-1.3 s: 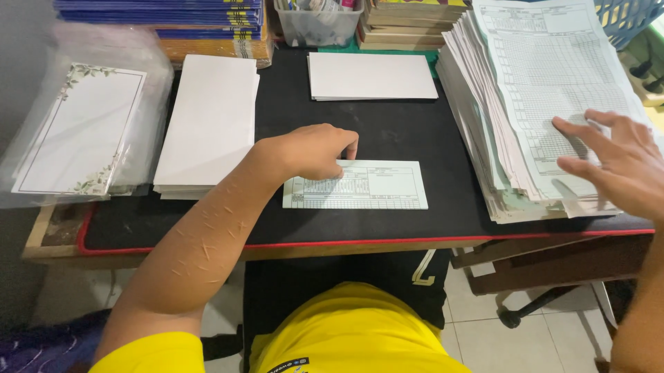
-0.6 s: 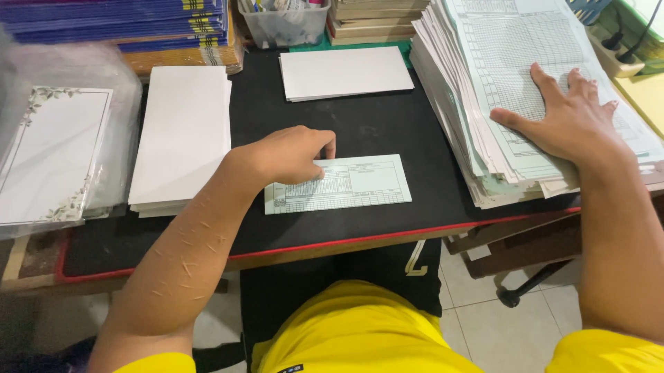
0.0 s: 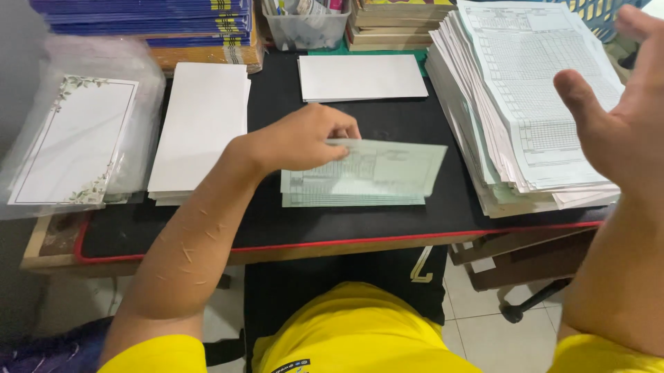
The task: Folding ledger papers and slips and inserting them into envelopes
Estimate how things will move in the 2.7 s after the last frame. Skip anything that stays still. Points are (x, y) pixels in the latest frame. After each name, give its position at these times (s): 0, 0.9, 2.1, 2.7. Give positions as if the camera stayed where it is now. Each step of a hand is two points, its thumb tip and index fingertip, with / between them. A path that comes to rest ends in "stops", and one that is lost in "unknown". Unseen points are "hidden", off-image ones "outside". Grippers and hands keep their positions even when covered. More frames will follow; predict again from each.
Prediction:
folded pale green ledger sheet: (361, 174) (308, 70) (330, 81) (328, 68)
right hand: (559, 71)/(618, 16) (380, 51)/(389, 52) (367, 46)/(339, 38) (376, 50)/(364, 46)

